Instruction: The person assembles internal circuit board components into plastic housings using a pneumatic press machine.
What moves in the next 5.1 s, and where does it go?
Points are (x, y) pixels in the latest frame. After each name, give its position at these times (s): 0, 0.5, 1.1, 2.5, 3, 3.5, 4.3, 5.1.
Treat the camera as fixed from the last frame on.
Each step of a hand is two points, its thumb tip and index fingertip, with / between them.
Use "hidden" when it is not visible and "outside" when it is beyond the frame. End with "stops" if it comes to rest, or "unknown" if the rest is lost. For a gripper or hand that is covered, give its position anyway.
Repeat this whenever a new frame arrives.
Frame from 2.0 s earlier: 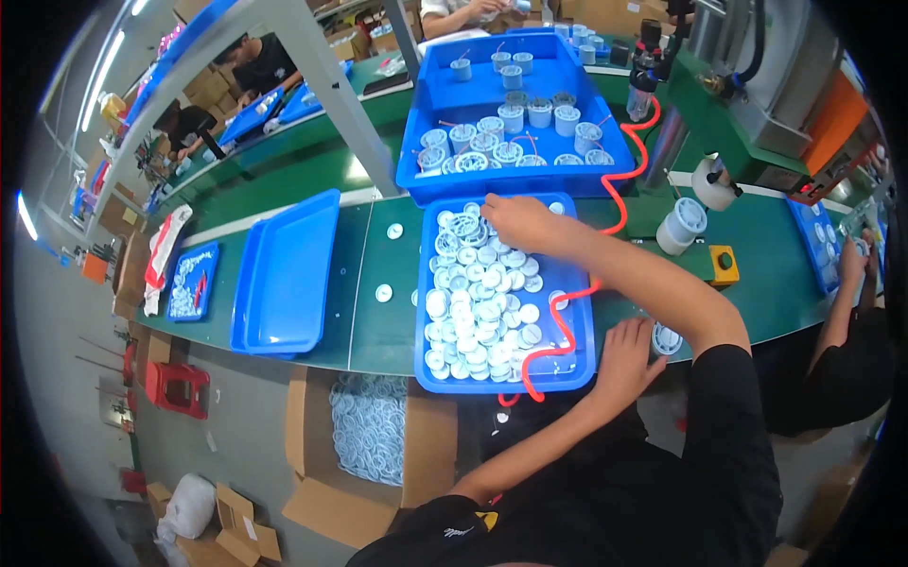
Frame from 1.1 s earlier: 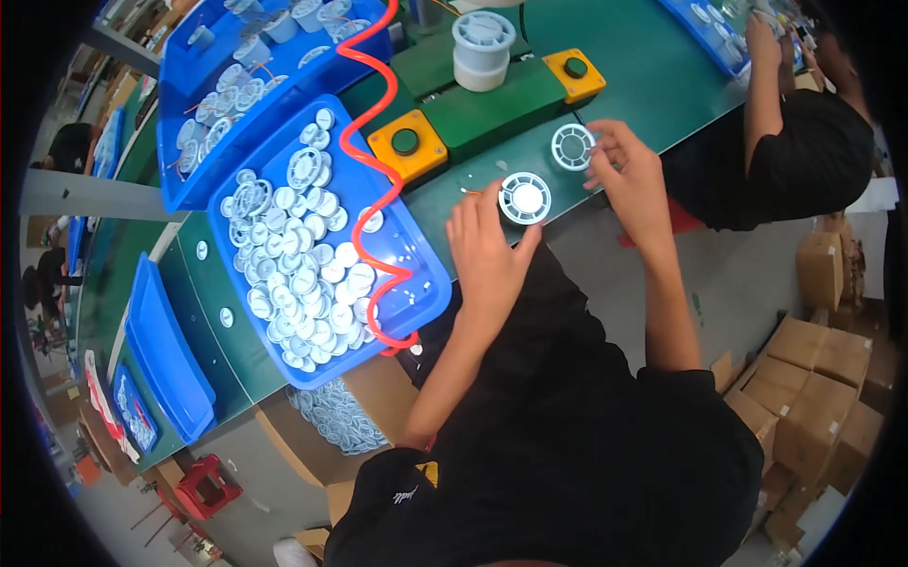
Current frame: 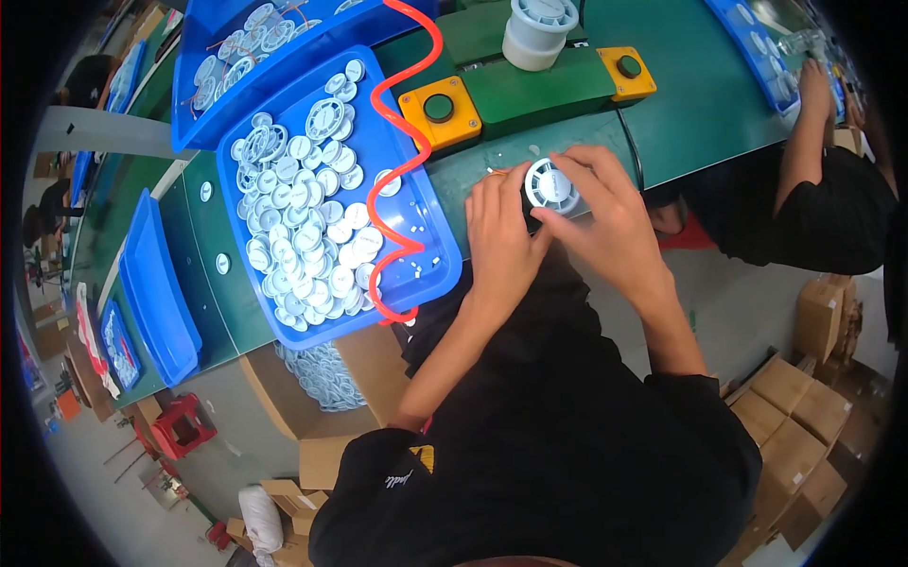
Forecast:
pale blue cylindrical housing: (548, 190) (550, 189) (540, 184) (542, 19) (550, 12) stops
pale blue spoked ring: (553, 186) (551, 184) (543, 177) (541, 13) (549, 9) stops
pale blue cylindrical housing: (542, 18) (542, 18) (535, 11) (695, 97) stops
large deep blue bin: (277, 50) (277, 50) (277, 50) (277, 50) (277, 50) (277, 50) (291, 1) outside
left hand: (544, 217)/(527, 164) (557, 214)/(530, 159) (563, 203)/(521, 153) (575, 40)/outside (510, 163)/(470, 134) (483, 188)/(442, 151) (224, 85)/(195, 95) (189, 99)/(182, 95)
right hand: (548, 211)/(556, 158) (546, 209)/(552, 156) (509, 32)/outside (646, 93)/(669, 77) (611, 87)/(624, 59) (615, 98)/(624, 72) outside outside

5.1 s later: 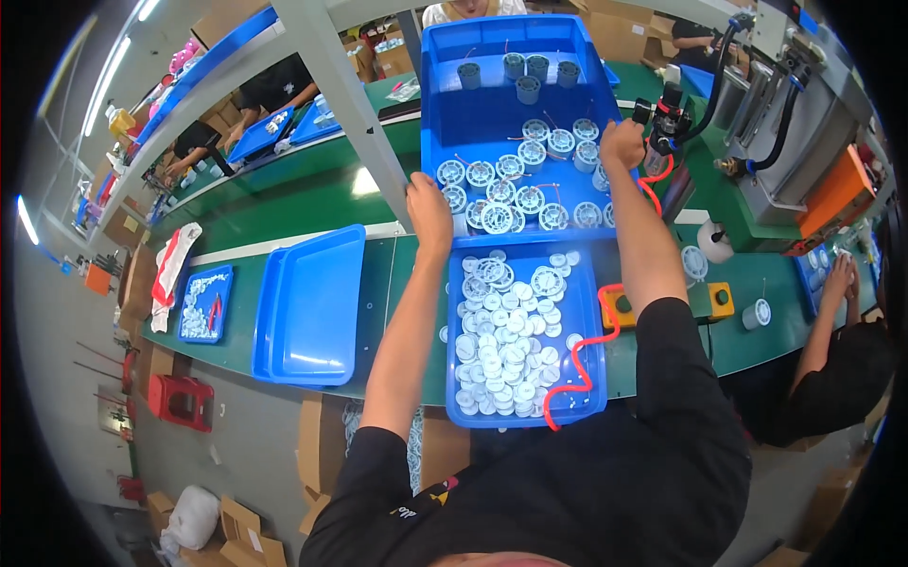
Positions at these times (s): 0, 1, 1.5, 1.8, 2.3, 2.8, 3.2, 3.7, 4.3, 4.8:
large deep blue bin: (521, 135) (523, 155) stops
bunch of wired pale blue housings: hidden hidden hidden (511, 184) (509, 187) (505, 168) (499, 171) (498, 171) (487, 167) (490, 150)
bunch of wired pale blue housings: hidden hidden hidden (567, 178) (563, 182) (565, 170) (564, 173) (541, 175) (538, 163) (534, 151)
left hand: (431, 189)/(428, 181) (436, 182)/(428, 171) (514, 166)/(513, 154) (526, 192)/(528, 173) (515, 195)/(524, 177) (501, 169)/(515, 156) (500, 173)/(512, 163) (491, 176)/(500, 159) (486, 178)/(493, 159) (482, 154)/(490, 133)
right hand: (610, 121)/(625, 127) (603, 137)/(609, 134) (561, 161)/(558, 155) (568, 187)/(548, 169) (577, 193)/(562, 179) (573, 172)/(559, 163) (565, 173)/(553, 161) (545, 165)/(545, 163) (531, 166)/(530, 162) (529, 140)/(525, 136)

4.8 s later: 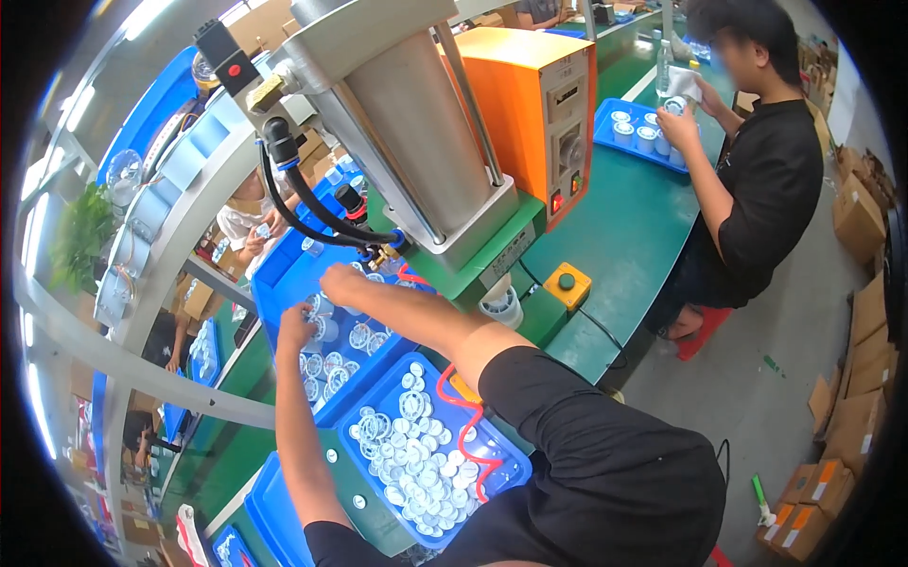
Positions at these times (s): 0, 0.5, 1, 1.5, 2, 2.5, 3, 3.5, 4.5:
bunch of wired pale blue housings: (318, 322) (288, 343) (453, 508) (629, 356) (631, 260) stops
bunch of wired pale blue housings: (348, 295) (315, 312) (437, 440) (632, 263) (618, 213) stops
pale blue cylindrical housing: hidden hidden hidden hidden hidden (640, 277) (565, 392) (583, 376) (582, 377)
left hand: (315, 329)/(309, 308) (274, 360)/(277, 333) (442, 539)/(457, 517) (615, 375)/(637, 349) (632, 267)/(640, 246) (619, 333)/(609, 300) (584, 398)/(551, 372) (591, 381)/(560, 368) (596, 387)/(561, 370)
right hand: (335, 292)/(332, 289) (300, 300)/(301, 295) (470, 454)/(432, 445) (644, 256)/(618, 245) (628, 205)/(614, 193) (631, 292)/(650, 269) (566, 357)/(557, 351) (523, 437)/(504, 432) (579, 369)/(572, 359)

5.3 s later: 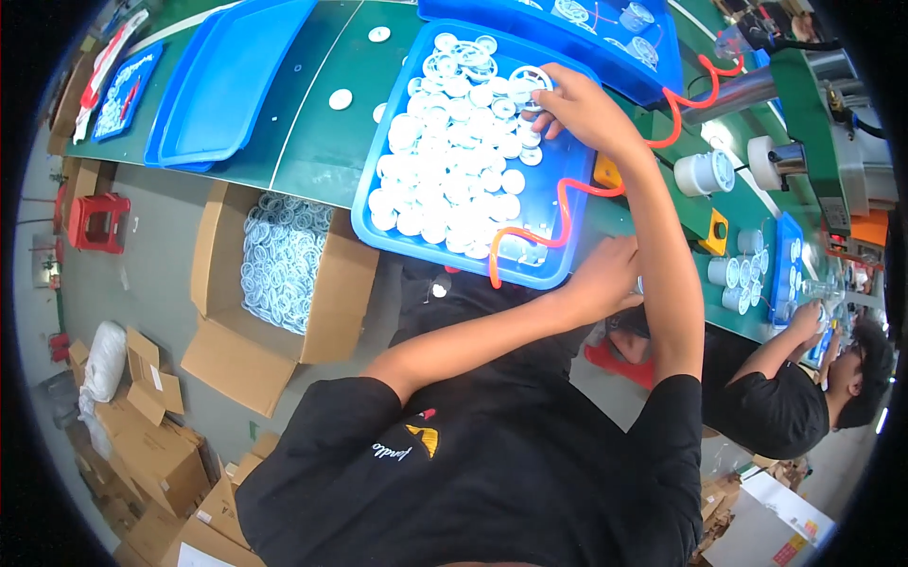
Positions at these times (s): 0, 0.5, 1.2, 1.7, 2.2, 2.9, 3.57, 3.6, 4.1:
pale blue cylindrical housing: (638, 283) hidden hidden hidden (656, 263) stops
pale blue spoked ring: (531, 86) (531, 101) (532, 102) (529, 103) (537, 87) (557, 92) (506, 129) (523, 132) (477, 87)
left hand: (642, 299)/(649, 255) (635, 299)/(647, 252) (644, 290)/(649, 262) (642, 288)/(648, 256) (649, 276)/(639, 263) (637, 279)/(642, 222) (512, 123)/(514, 105) (513, 127)/(516, 107) (485, 99)/(465, 76)
right hand: (531, 92)/(531, 87) (537, 98)/(535, 94) (535, 101)/(549, 89) (535, 102)/(544, 105) (538, 85)/(537, 75) (547, 100)/(542, 84) (520, 144)/(521, 101) (521, 145)/(521, 101) (460, 125)/(474, 93)

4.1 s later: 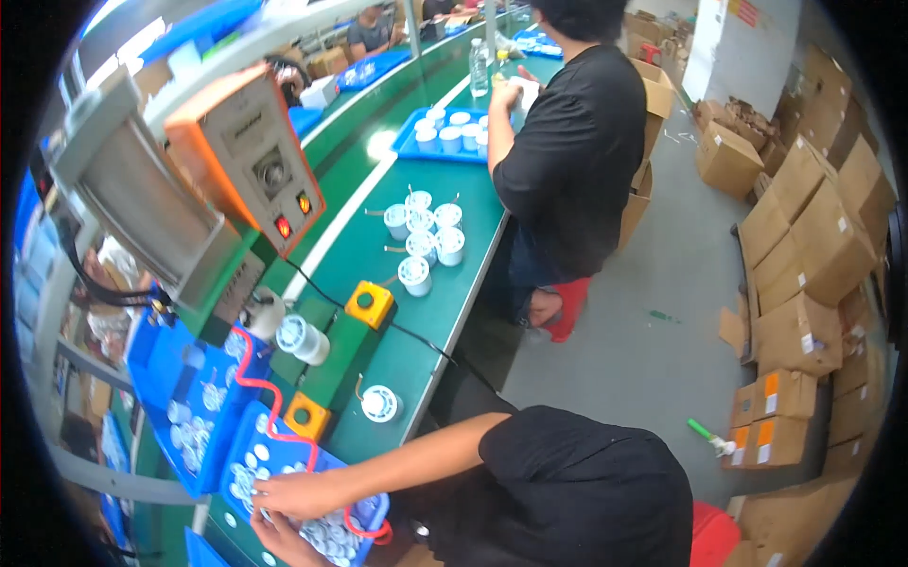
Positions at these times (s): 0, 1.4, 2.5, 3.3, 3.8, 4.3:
pale blue spoked ring: (261, 503) (431, 383) (387, 378) (365, 416) stops
left hand: (267, 504)/(258, 499) (423, 450)/(404, 435) (411, 404)/(360, 395) (410, 407)/(352, 399) (412, 409)/(356, 399) (412, 398)/(366, 399)
right hand: (286, 519)/(266, 506) (446, 393)/(443, 387) (404, 377)/(389, 345) (395, 414)/(355, 391) (399, 413)/(362, 392) (362, 393)/(342, 360)

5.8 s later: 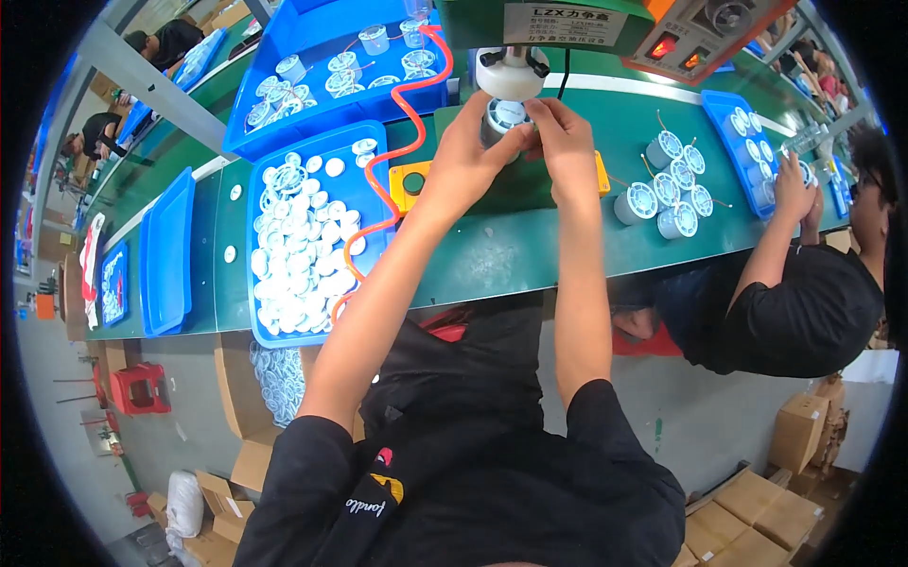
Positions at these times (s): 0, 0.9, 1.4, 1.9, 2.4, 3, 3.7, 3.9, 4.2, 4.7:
pale blue cylindrical housing: (636, 204) (636, 204) (636, 204) (636, 204) (636, 204) (630, 225) (513, 242) (507, 244) (521, 253) (501, 255)
small white disc: hidden hidden hidden hidden hidden hidden hidden (357, 214) (350, 211) (507, 254)
left hand: (531, 132)/(506, 95) (454, 243)/(439, 200) (441, 217)/(417, 199) (462, 344)/(453, 330) (378, 326)/(367, 333) (486, 397)/(486, 353) (519, 267)/(495, 225) (511, 259)/(491, 220) (523, 267)/(512, 230) (512, 277)/(487, 232)
right hand: (531, 100)/(518, 112) (548, 197)/(570, 178) (538, 174)/(559, 162) (592, 254)/(615, 233) (746, 258)/(759, 240) (615, 231)/(637, 225) (355, 219)/(350, 205) (363, 222)/(363, 210) (355, 218)/(348, 204) (506, 273)/(507, 259)

